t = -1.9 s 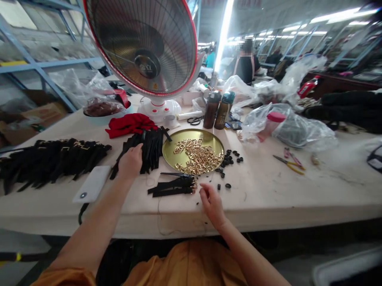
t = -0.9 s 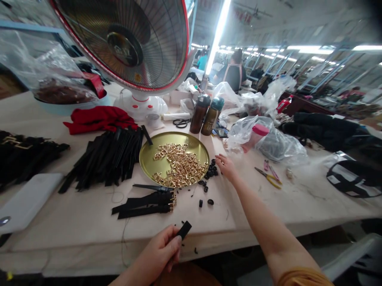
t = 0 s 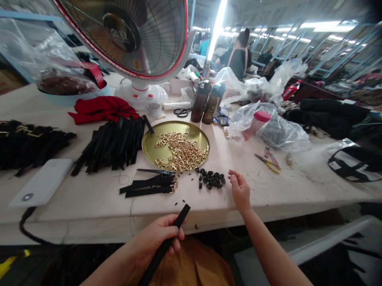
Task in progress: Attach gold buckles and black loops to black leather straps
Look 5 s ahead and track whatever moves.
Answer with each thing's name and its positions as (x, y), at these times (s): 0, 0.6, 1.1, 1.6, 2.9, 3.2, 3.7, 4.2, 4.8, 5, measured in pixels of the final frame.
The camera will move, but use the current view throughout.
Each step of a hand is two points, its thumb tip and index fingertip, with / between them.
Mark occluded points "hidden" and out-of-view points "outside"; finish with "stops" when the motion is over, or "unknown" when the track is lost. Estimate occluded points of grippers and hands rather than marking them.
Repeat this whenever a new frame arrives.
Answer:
black leather strap: (167, 244) (166, 240) (166, 244) (168, 247) (186, 225) (185, 226) (173, 204) (173, 206) (164, 216) (163, 224)
gold buckle: hidden hidden hidden hidden hidden hidden hidden hidden (182, 179) (181, 188)
small black loop: hidden hidden (210, 175) (197, 207) (190, 224) (192, 222) hidden hidden hidden hidden
left hand: (182, 230)/(186, 222) (178, 218)/(186, 207) (177, 217)/(187, 210) (185, 222)/(192, 210) (187, 225)/(186, 233) (186, 232)/(191, 229) (171, 205)/(176, 208) (170, 208)/(175, 212) (176, 199)/(177, 201) (178, 201)/(181, 202)
right hand: (232, 176)/(229, 171) (209, 175)/(208, 175) (209, 178)/(213, 179) (200, 207)/(197, 200) (193, 224)/(192, 218) (194, 222)/(193, 221) (195, 173)/(195, 173) (189, 164)/(190, 165) (184, 176)/(185, 181) (176, 205)/(179, 209)

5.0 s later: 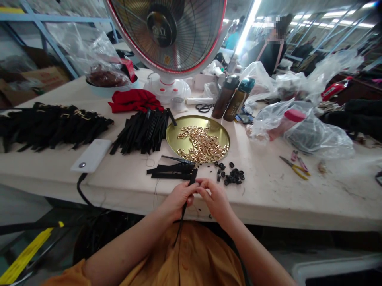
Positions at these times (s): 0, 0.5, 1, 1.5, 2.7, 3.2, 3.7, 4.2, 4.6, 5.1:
black leather strap: (186, 202) (184, 204) (198, 196) (201, 201) (205, 201) (200, 199) (197, 201) (195, 186) (197, 190) (197, 196)
gold buckle: (203, 174) (202, 196) (206, 191) (199, 201) (202, 199) (198, 198) (194, 201) hidden hidden hidden
small black loop: hidden hidden hidden hidden hidden (231, 168) (231, 165) (205, 185) (207, 186) (203, 194)
left hand: (201, 184)/(202, 186) (202, 190)/(199, 190) (196, 199)/(200, 201) (202, 205)/(198, 212) (208, 202)/(209, 203) (204, 201)/(203, 206) (201, 203)/(200, 208) (199, 186)/(200, 187) (199, 191)/(201, 193) (198, 198)/(196, 207)
right hand: (199, 188)/(200, 192) (201, 198)/(196, 191) (208, 191)/(208, 189) (205, 201)/(206, 208) (229, 185)/(225, 186) (233, 166)/(231, 167) (231, 165)/(230, 167) (208, 182)/(206, 184) (208, 181)/(204, 183) (205, 193)/(204, 196)

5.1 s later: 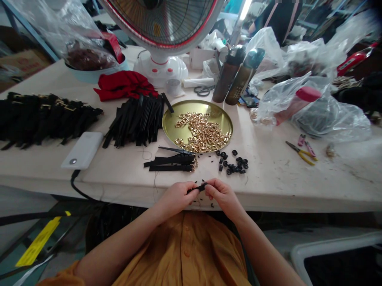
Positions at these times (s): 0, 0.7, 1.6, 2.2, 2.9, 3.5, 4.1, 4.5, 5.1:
black leather strap: (197, 189) (200, 200) (199, 197) (199, 199) (194, 202) (193, 211) (190, 218) (192, 222) (193, 225)
gold buckle: hidden hidden (201, 196) (199, 201) (198, 204) (203, 211) (202, 211) (205, 218) (205, 223)
small black loop: (203, 187) (205, 198) hidden hidden hidden hidden hidden hidden hidden
left hand: (198, 192)/(196, 200) (200, 203)/(198, 211) (203, 200)/(204, 205) (199, 205)/(204, 195) (196, 204)/(193, 201) (195, 214)/(194, 212) (190, 222)/(191, 219) (194, 228)/(194, 223) (196, 226)/(191, 227)
right hand: (205, 186)/(204, 189) (209, 195)/(206, 195) (210, 191)/(208, 189) (211, 196)/(211, 201) (201, 203)/(198, 201) (204, 209)/(203, 210) (199, 211)/(202, 206) (197, 217)/(199, 218) (199, 219)/(198, 221)

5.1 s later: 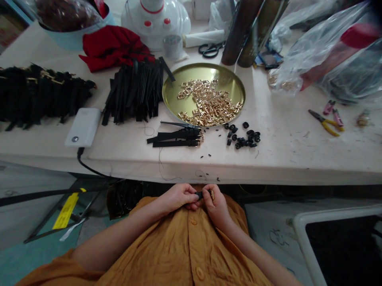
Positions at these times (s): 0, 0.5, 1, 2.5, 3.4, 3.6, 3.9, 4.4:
black leather strap: (199, 195) (199, 202) (197, 217) (206, 226) (204, 224) (204, 218) (204, 212) (203, 203)
gold buckle: (211, 194) (209, 200) (209, 214) hidden hidden hidden hidden hidden
left hand: (202, 196)/(197, 197) (201, 202)/(197, 204) (200, 214)/(198, 216) (204, 232)/(207, 220) (203, 230)/(204, 220) (202, 223)/(201, 216) (202, 214)/(204, 211) (206, 205)/(206, 204)
right hand: (205, 190)/(204, 193) (204, 198)/(203, 198) (203, 212)/(203, 213) (211, 231)/(208, 228) (210, 225)/(210, 228) (208, 220)/(208, 222) (207, 212)/(207, 215) (210, 202)/(206, 195)

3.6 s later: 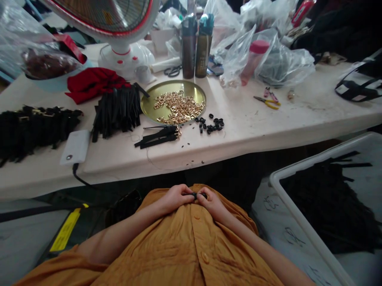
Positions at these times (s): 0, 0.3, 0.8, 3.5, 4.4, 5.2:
black leather strap: (195, 195) (193, 190) (191, 183) hidden hidden hidden
left hand: (193, 198)/(193, 196) (192, 191)/(194, 190) (193, 182)/(194, 183) (112, 103)/(110, 103) unknown
right hand: (198, 195)/(199, 198) (196, 190)/(197, 193) (197, 180)/(193, 177) (176, 137)/(177, 136) (184, 128)/(180, 126) (206, 121)/(201, 121)

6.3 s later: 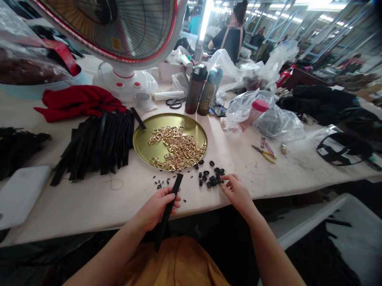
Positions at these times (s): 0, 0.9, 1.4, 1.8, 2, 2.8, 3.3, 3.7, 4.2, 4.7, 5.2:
black leather strap: (169, 211) (168, 211) (168, 212) (168, 211) (168, 210) (172, 232) (187, 216) (181, 193) (161, 185) (179, 191) (185, 206)
gold buckle: hidden hidden hidden hidden hidden hidden hidden hidden (181, 158) (186, 194) (198, 193)
small black loop: hidden (212, 164) (212, 164) (212, 164) (212, 164) (198, 199) (190, 214) hidden hidden hidden hidden
left hand: (177, 196)/(179, 193) (176, 196)/(179, 192) (176, 196)/(179, 192) (176, 196)/(179, 192) (175, 195)/(179, 191) (185, 217)/(191, 215) (186, 222)/(190, 228) (176, 201)/(182, 196) (162, 189)/(164, 196) (186, 198)/(186, 197) (185, 212)/(184, 221)
right hand: (223, 184)/(221, 181) (227, 182)/(227, 181) (229, 177)/(225, 176) (222, 171)/(221, 170) (214, 163)/(215, 164) (201, 198)/(200, 192) (191, 216)/(192, 211) (183, 200)/(182, 199) (180, 160)/(180, 163) (181, 197)/(181, 193) (200, 191)/(202, 188)

